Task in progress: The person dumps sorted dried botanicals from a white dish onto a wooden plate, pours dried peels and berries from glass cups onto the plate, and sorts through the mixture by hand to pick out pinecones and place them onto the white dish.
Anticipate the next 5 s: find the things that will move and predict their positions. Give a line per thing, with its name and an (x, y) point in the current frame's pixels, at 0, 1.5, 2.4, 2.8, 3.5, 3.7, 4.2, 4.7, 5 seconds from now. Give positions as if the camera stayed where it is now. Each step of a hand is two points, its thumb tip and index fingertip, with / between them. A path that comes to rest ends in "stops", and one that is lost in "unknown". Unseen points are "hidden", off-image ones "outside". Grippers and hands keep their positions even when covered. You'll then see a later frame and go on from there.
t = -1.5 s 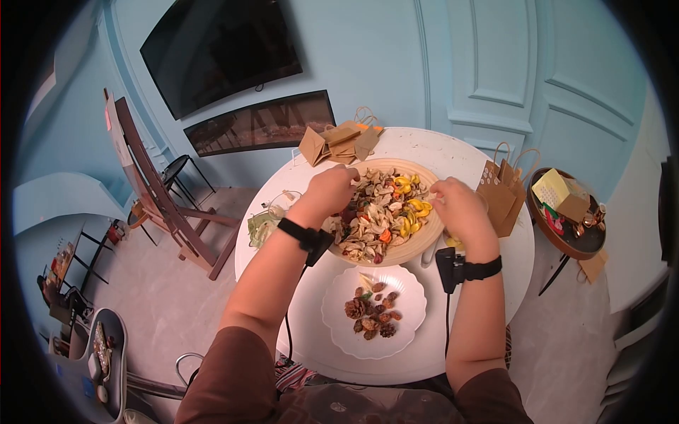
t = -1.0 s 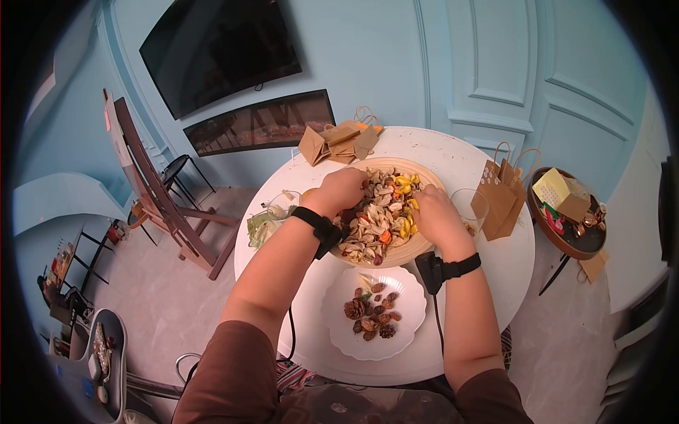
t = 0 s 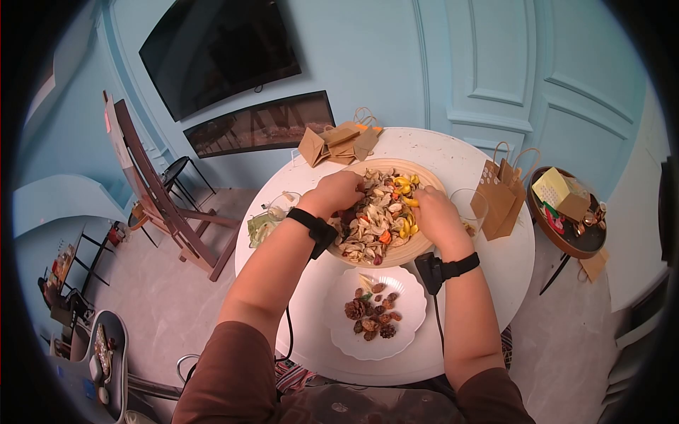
small brown pinecone: hidden hidden hidden (376, 269) (384, 283) stops
dried red date: hidden (329, 210) (329, 210) (329, 210) hidden hidden hidden hidden (343, 209)
curved yellow dried peel: (412, 202) (458, 181) hidden hidden hidden hidden hidden hidden hidden
left hand: (361, 194)/(358, 192) (378, 248)/(379, 248) (362, 231)/(361, 230) (367, 268)/(366, 265) (341, 216)/(346, 207) (346, 219)/(347, 206) (350, 219)/(352, 205) stops
right hand: (417, 208)/(420, 203) (457, 189)/(460, 188) (472, 196)/(474, 192) (456, 198)/(459, 193) (426, 214)/(421, 212) (424, 216)/(420, 214) (427, 207)/(427, 203) (424, 207)/(426, 202) (436, 202)/(438, 195)

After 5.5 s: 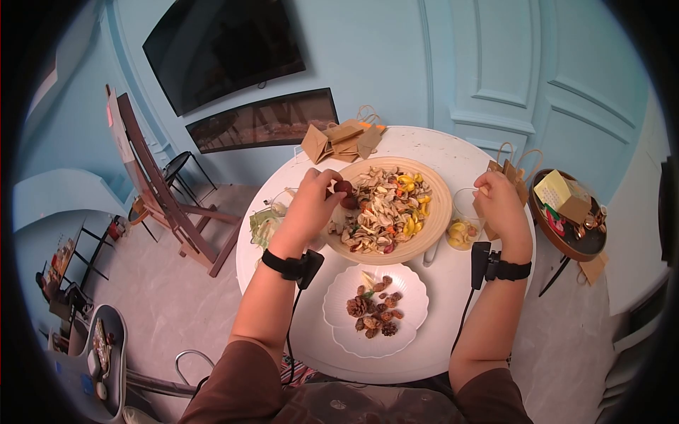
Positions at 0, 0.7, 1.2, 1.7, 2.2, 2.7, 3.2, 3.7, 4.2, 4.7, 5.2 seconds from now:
dried red date: (342, 187) (277, 195) hidden hidden hidden hidden hidden hidden hidden hidden hidden
pair of dried red dates: (349, 199) (349, 199) (349, 199) (350, 201) (348, 197) (292, 190) hidden hidden hidden hidden hidden
yellow dried peel: hidden hidden hidden (422, 206) (425, 201) (454, 189) hidden hidden hidden hidden hidden
left hand: (342, 196)/(339, 182) (290, 193)/(284, 180) (328, 195)/(337, 181) (340, 209)/(348, 196) (342, 206)/(342, 195) (295, 199)/(289, 188) (291, 205)/(282, 198) (325, 219)/(326, 212) (330, 231)/(332, 222) (333, 233)/(331, 231) (329, 226)/(327, 230)
right hand: (477, 195)/(480, 187) (475, 197)/(477, 190) (430, 206)/(428, 200) (426, 212)/(424, 207) (433, 203)/(427, 198) (452, 192)/(453, 184) (471, 195)/(473, 187) (470, 193)/(474, 184) (423, 216)/(427, 210) (426, 210)/(425, 205) (426, 208)/(426, 207)

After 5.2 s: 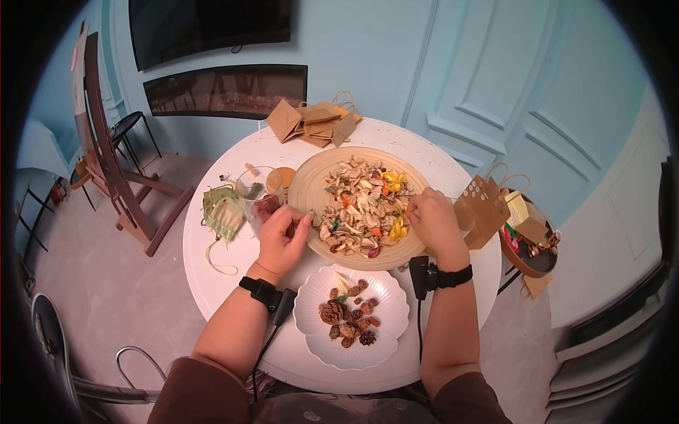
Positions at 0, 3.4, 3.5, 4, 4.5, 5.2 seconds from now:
small yellow dried peel: hidden (464, 205) (453, 219) hidden hidden hidden
right hand: (412, 211)/(413, 210) (471, 209)/(471, 203) (472, 209)/(473, 203) (412, 209)/(411, 203) (401, 216)/(402, 209) (403, 213)/(405, 209)

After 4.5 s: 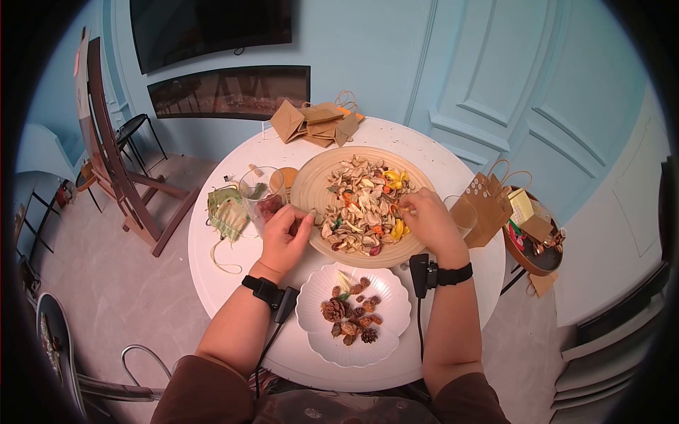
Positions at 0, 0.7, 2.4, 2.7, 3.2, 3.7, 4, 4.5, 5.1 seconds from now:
long yellow dried peel: hidden hidden (405, 231) (405, 231) (405, 231) (405, 231) (404, 227) (407, 217) (410, 204)
right hand: (402, 214)/(404, 207) (404, 211)/(407, 207) (411, 220)/(414, 210) (416, 216)/(415, 205) (464, 203)/(470, 195) (413, 229)/(421, 223) (407, 233)/(412, 224) (407, 227)/(409, 225) (418, 213)/(420, 211)

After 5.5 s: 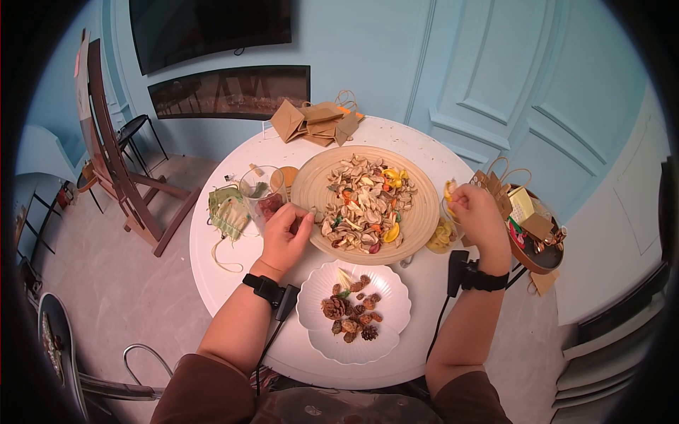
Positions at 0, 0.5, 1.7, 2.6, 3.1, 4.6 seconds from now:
yellow dried petal: hidden hidden (401, 221) (404, 219) (422, 208) hidden
right hand: (450, 205)/(454, 202) (429, 210)/(433, 205) (422, 205)/(429, 204) (404, 226)/(409, 221) (427, 212)/(430, 213) (404, 186)/(396, 178)

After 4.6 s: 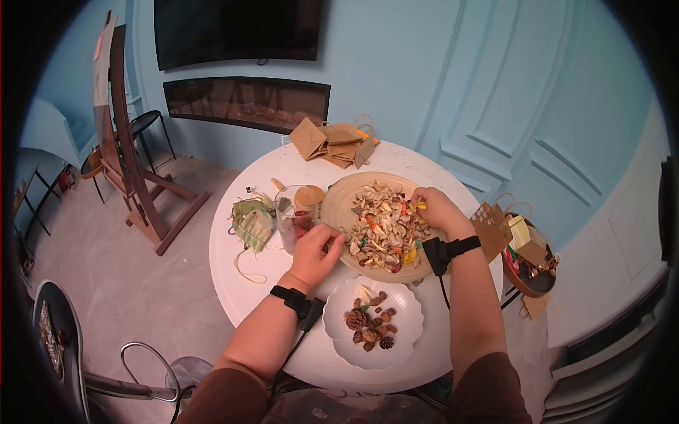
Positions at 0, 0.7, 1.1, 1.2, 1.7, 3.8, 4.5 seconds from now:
curled yellow dried peel: (420, 205) (444, 212) (466, 217) (477, 221) hidden hidden hidden
right hand: (422, 214)/(415, 206) (438, 219)/(440, 212) (461, 220)/(464, 214) (471, 224)/(474, 218) (440, 240)/(442, 232) (427, 237)/(423, 230) (425, 236)/(423, 231)

